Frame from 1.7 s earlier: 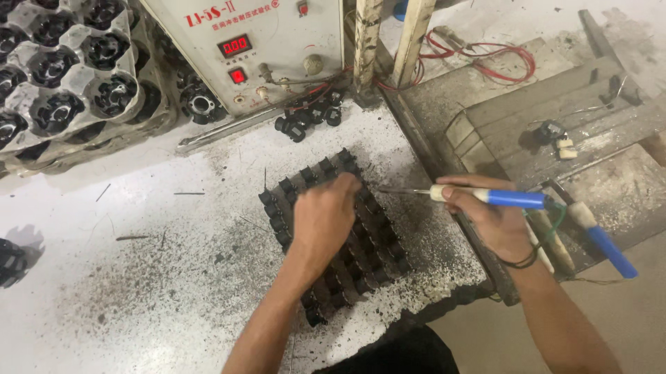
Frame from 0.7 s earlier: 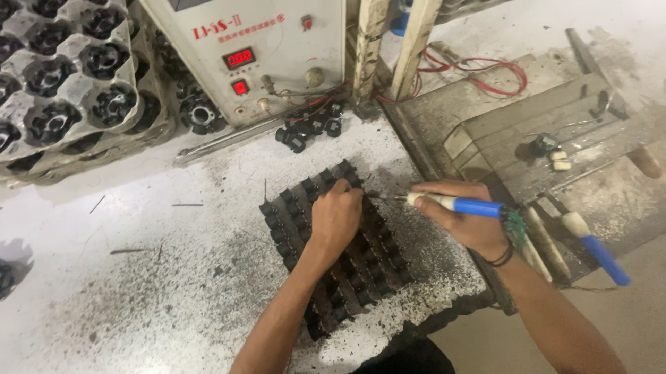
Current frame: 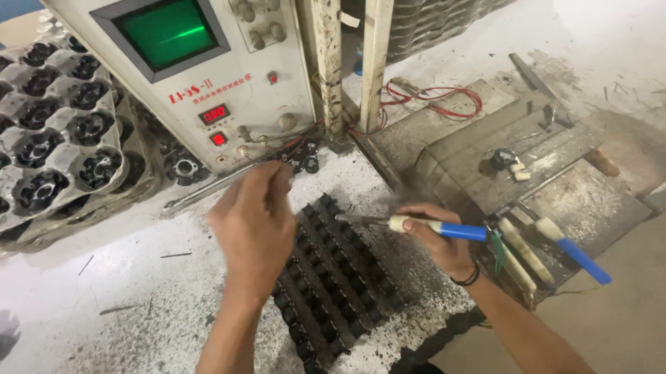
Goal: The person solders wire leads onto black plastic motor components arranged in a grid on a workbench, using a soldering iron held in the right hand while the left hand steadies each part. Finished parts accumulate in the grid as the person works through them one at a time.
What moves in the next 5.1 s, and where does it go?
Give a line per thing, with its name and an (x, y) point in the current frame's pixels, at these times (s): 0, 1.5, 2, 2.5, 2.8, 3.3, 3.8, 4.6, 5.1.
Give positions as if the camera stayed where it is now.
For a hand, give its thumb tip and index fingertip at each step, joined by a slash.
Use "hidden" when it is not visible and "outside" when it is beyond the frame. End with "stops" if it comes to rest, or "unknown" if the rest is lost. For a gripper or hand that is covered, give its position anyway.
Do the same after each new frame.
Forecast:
blue and cream soldering iron: (421, 225) (425, 207) (413, 198) (406, 195) (395, 193) (393, 206) (390, 204) (377, 197) (411, 216)
left hand: (278, 185)/(277, 179) (311, 177)/(307, 176) (332, 213)/(325, 200) (327, 204)/(329, 202) (331, 201)/(332, 199) (296, 221)/(302, 213) (313, 217)/(312, 212) (311, 208)/(314, 202) (308, 229)/(313, 222)
right hand: (406, 223)/(399, 210) (405, 205)/(401, 192) (394, 199)/(390, 188) (386, 197)/(381, 187) (374, 195)/(374, 186) (375, 206)/(371, 196) (369, 206)/(365, 197) (359, 200)/(358, 191) (391, 218)/(385, 205)

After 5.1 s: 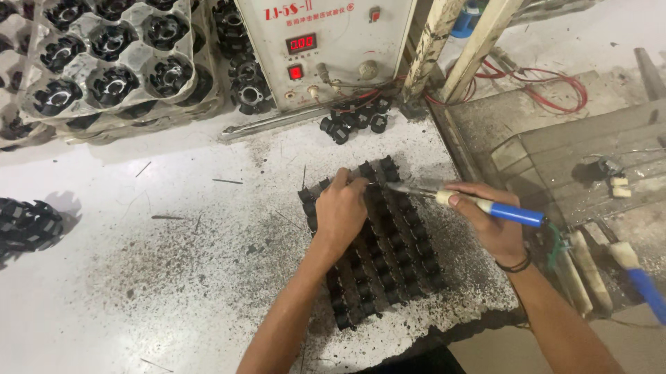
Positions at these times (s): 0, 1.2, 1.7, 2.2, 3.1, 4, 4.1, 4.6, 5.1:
blue and cream soldering iron: (476, 204) (481, 218) (476, 217) (469, 211) (476, 239) (497, 259) (493, 258) (503, 252) (508, 282)
thin solder wire: (369, 184) hidden (381, 199) (383, 195) (390, 213) (394, 228) (396, 228) (393, 225) (401, 244)
left hand: (360, 189)/(367, 183) (358, 198)/(365, 187) (376, 202)/(378, 201) (376, 198)/(375, 198) (380, 225)/(383, 221) (386, 235)/(389, 231) (387, 236)/(388, 234) (383, 224)/(381, 223) (391, 252)/(395, 244)
right hand: (453, 200)/(450, 185) (458, 211)/(455, 197) (450, 212)/(448, 198) (446, 207)/(446, 194) (449, 233)/(450, 216) (471, 249)/(468, 232) (464, 249)/(463, 232) (469, 248)/(468, 232) (481, 272)/(480, 253)

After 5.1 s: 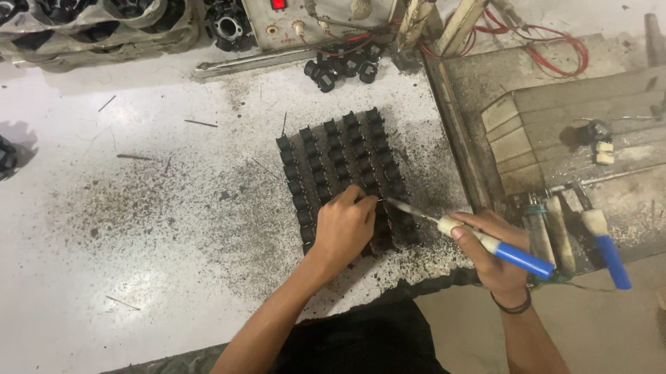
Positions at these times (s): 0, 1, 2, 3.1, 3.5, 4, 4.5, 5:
blue and cream soldering iron: (480, 241) (495, 262) (499, 273) (484, 263) (505, 291) (491, 291) (482, 290) (506, 321)
thin solder wire: (380, 201) (380, 218) (379, 223) (388, 214) (382, 233) (392, 233) (393, 230) (390, 250)
left hand: (369, 208)/(374, 200) (369, 227)/(374, 219) (365, 232)/(373, 222) (377, 220)/(382, 214) (372, 241)/(375, 231) (380, 242)/(385, 234) (386, 238)/(388, 231) (379, 262)/(385, 251)
right hand: (455, 230)/(456, 212) (470, 253)/(469, 234) (476, 259)/(474, 240) (461, 253)/(463, 233) (481, 277)/(478, 257) (462, 276)/(465, 255) (453, 274)/(457, 253) (479, 305)/(480, 283)

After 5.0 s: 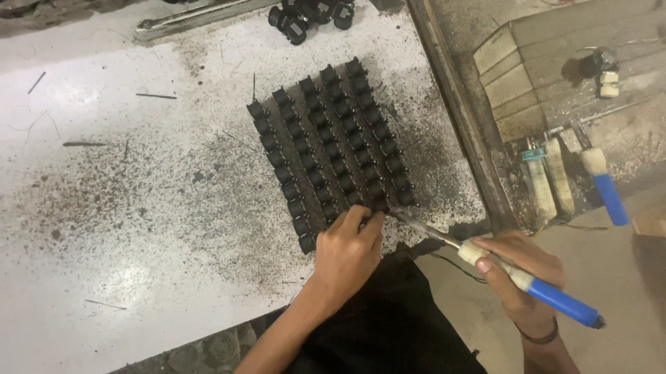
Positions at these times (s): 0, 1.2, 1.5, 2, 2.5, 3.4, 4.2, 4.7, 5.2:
blue and cream soldering iron: (510, 273) (498, 276) (510, 267) (490, 282) (473, 285) (482, 253) (464, 257) (479, 231) (460, 233)
thin solder wire: (386, 215) (395, 211) (358, 213) (368, 224) (374, 221) (363, 208) (360, 203) (355, 191) (357, 188)
left hand: (375, 228)/(381, 216) (384, 225)/(390, 210) (350, 228)/(351, 212) (360, 236)/(361, 225) (366, 237)/(369, 224) (351, 224)/(356, 208) (354, 211)/(355, 205) (343, 205)/(346, 189) (349, 206)/(350, 197)
right hand: (482, 260)/(482, 238) (467, 261)/(471, 239) (485, 252)/(484, 230) (459, 267)/(458, 246) (441, 268)/(443, 246) (456, 242)/(456, 223) (434, 246)/(435, 225) (452, 221)/(448, 201) (427, 220)/(429, 200)

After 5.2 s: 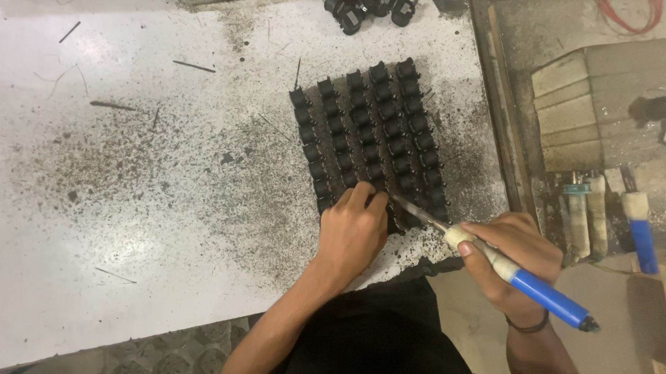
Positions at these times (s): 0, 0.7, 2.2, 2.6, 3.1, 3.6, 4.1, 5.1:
blue and cream soldering iron: (497, 262) (530, 254) (539, 259) outside outside stops
cream soldering iron with teal collar: (578, 208) (578, 208) (578, 208) (578, 208) (578, 208) (578, 208) (578, 208) (458, 246)
thin solder wire: (388, 194) hidden hidden (386, 326) (419, 312) (433, 314) (452, 325) hidden
left hand: (377, 212)/(380, 202) (387, 240)/(382, 224) unknown
right hand: (461, 242)/(468, 222) (504, 236)/(502, 223) (555, 264)/(538, 245) outside (615, 212)/(630, 204) (570, 216)/(585, 209) (593, 221)/(619, 217) (427, 278)/(443, 232)

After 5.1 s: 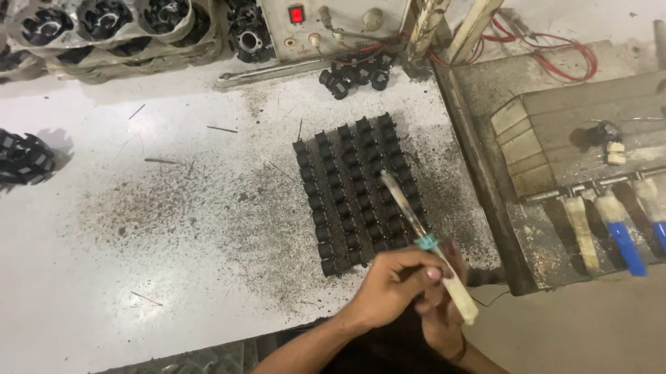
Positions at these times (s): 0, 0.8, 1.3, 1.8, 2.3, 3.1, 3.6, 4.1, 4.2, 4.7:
cream soldering iron with teal collar: (441, 264) (466, 255) (447, 252) (460, 235) (444, 230) (454, 217) (426, 209) (447, 197) (446, 197) (420, 191)
thin solder wire: hidden (371, 210) (373, 213) (360, 180) (369, 192) (360, 179) (366, 178) (353, 158) (357, 163) (361, 162)
left hand: (428, 268)/(441, 268) (354, 218)/(363, 208) (360, 224)/(366, 217) (335, 197)/(347, 178) (353, 208)/(362, 197) (343, 190)/(353, 178) (353, 193)/(360, 180) (334, 169)/(347, 154) (340, 173)/(350, 164) (350, 178)/(360, 161)
right hand: (416, 295)/(429, 253) (444, 245)/(444, 225) (424, 244)/(425, 223) (441, 225)/(438, 209) (418, 223)/(419, 204) (430, 208)/(430, 193) (408, 203)/(408, 184) (424, 189)/(425, 174) (422, 188)/(423, 172) (398, 186)/(398, 164)

